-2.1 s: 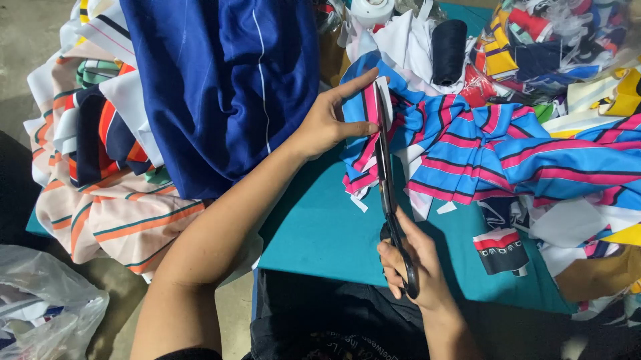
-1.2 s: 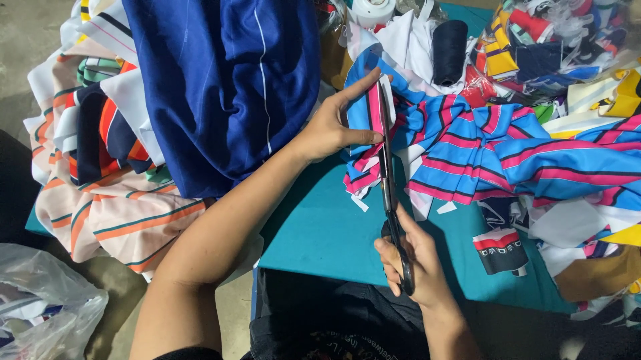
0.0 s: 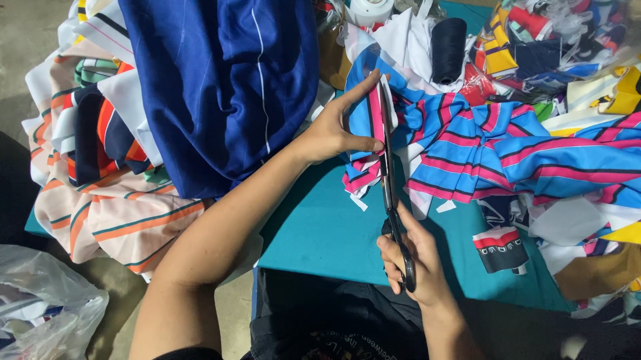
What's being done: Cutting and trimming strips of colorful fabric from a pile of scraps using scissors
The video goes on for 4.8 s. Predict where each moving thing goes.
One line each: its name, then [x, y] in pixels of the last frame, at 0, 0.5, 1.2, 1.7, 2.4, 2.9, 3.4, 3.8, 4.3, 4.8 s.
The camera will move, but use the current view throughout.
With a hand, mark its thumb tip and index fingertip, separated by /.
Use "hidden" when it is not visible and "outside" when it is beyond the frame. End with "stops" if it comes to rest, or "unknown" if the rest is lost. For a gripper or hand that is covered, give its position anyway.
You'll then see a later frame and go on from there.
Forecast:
left hand: [381, 146]/[381, 75] [380, 132]/[381, 75] [369, 111]/[376, 74] [366, 106]/[374, 79] [376, 129]/[374, 70] [376, 131]/[376, 70] [368, 115]/[375, 74] [373, 125]/[375, 71] [377, 131]/[375, 69] [379, 134]/[375, 70]
right hand: [381, 241]/[388, 192] [378, 241]/[389, 192] [382, 245]/[388, 196] [381, 245]/[386, 196] [381, 244]/[389, 193] [376, 243]/[385, 193] [377, 244]/[384, 197] [381, 245]/[385, 198] [381, 244]/[383, 199] [378, 241]/[377, 199]

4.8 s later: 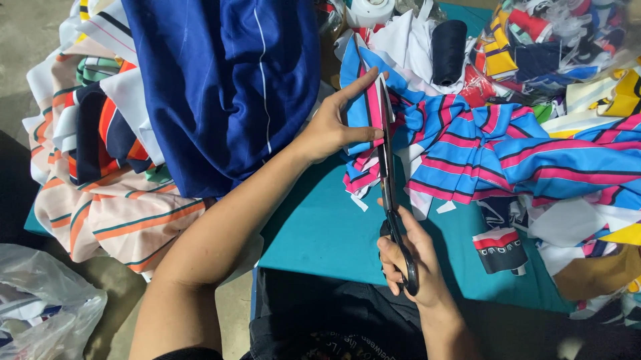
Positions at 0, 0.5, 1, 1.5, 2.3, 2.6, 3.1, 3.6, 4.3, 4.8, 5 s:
large black scissors: [390, 194] [390, 193] [390, 192] [391, 190] [391, 192] [392, 193] [423, 216] [435, 125] [408, 95] [420, 94] [414, 95]
blue and pink fabric strip with white edge: [366, 117] [367, 117] [369, 118] [371, 119] [371, 119] [372, 124] [357, 123] [362, 127] [371, 129] stops
left hand: [381, 134]/[377, 71] [382, 140]/[380, 74] [385, 145]/[381, 74] [385, 151]/[384, 76] [385, 150]/[382, 73] [374, 108]/[380, 70] [341, 89]/[362, 86] [355, 105]/[372, 92] [382, 140]/[396, 90] [373, 115]/[387, 93] [374, 119]/[388, 82]
right hand: [379, 241]/[378, 199] [380, 239]/[379, 198] [380, 236]/[380, 197] [379, 236]/[379, 198] [376, 238]/[379, 199] [379, 240]/[382, 200] [420, 281]/[433, 219] [406, 193]/[435, 130] [379, 146]/[414, 104] [388, 142]/[425, 107] [380, 142]/[413, 103]

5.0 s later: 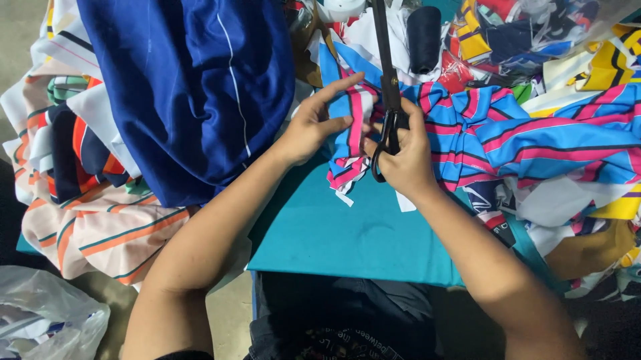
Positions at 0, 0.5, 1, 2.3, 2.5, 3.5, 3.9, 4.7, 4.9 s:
large black scissors: [391, 86] [389, 89] [401, 92] [391, 84] [430, 78] [401, 142] [408, 184] [382, 183] [373, 184]
blue and pink fabric strip with white edge: [351, 128] [356, 134] [345, 135] [341, 128] [343, 130] [343, 129] [339, 122] [343, 116] [343, 115]
left hand: [352, 114]/[361, 76] [361, 119]/[369, 80] [339, 104]/[355, 95] [332, 94]/[345, 80] [337, 102]/[352, 84] [342, 101]/[357, 82] [347, 105]/[344, 67] [356, 129]/[351, 65] [358, 127]/[351, 63]
right hand: [362, 137]/[391, 95] [365, 145]/[391, 102] [374, 145]/[399, 102] [374, 135]/[401, 94] [396, 121]/[435, 86] [412, 195]/[389, 148] [455, 237]/[406, 194] [402, 240]/[376, 196] [378, 240]/[366, 195]

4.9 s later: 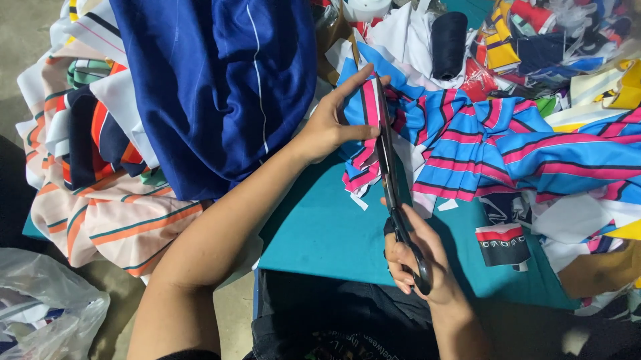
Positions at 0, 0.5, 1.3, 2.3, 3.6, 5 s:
left hand: [378, 132]/[375, 67] [372, 112]/[376, 77] [376, 130]/[379, 79] [382, 139]/[379, 69] [384, 140]/[378, 65] [379, 137]/[384, 69]
right hand: [394, 247]/[381, 201] [412, 244]/[386, 202] [402, 250]/[384, 203] [391, 245]/[384, 201] [383, 244]/[382, 200] [391, 247]/[384, 201]

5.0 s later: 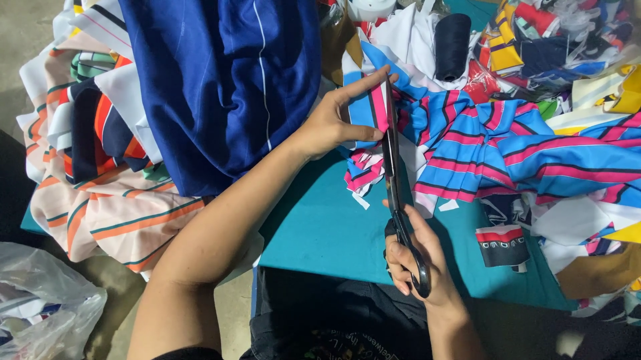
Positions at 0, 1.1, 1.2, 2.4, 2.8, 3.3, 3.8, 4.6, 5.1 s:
left hand: [382, 136]/[389, 69] [373, 103]/[382, 71] [374, 107]/[381, 71] [384, 132]/[386, 74] [386, 133]/[387, 71] [388, 138]/[390, 73] [389, 137]/[391, 71] [378, 125]/[382, 69] [376, 128]/[379, 68]
right hand: [392, 246]/[386, 201] [382, 245]/[383, 203] [382, 245]/[383, 203] [381, 247]/[380, 205] [379, 246]/[380, 205] [381, 244]/[379, 204] [375, 242]/[377, 203] [378, 238]/[378, 201] [383, 241]/[383, 199]

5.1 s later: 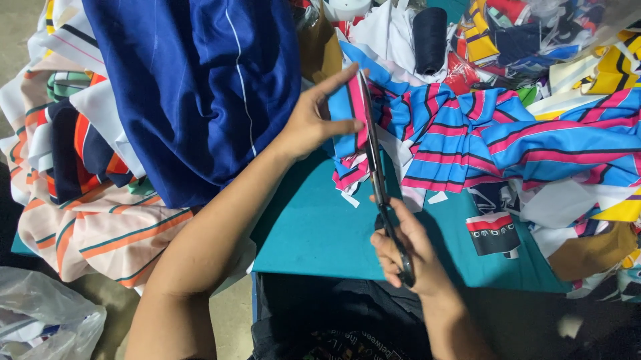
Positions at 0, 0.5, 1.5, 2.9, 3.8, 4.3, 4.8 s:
large black scissors: [380, 186] [465, 173] [399, 109] [404, 111] [412, 134] [392, 136] [365, 137]
blue and pink fabric strip with white edge: [349, 117] [344, 126] [345, 136] [339, 121] [333, 114] stops
left hand: [358, 126]/[357, 67] [324, 90]/[345, 77] [334, 113]/[354, 104] [331, 91]/[354, 88] [318, 76]/[314, 43] [326, 85]/[316, 42] [325, 87]/[315, 41]
right hand: [373, 238]/[372, 197] [435, 233]/[467, 183] [421, 127]/[386, 117] [430, 131]/[395, 115] [489, 155]/[412, 157] [466, 161]/[398, 162] [425, 172]/[363, 159]

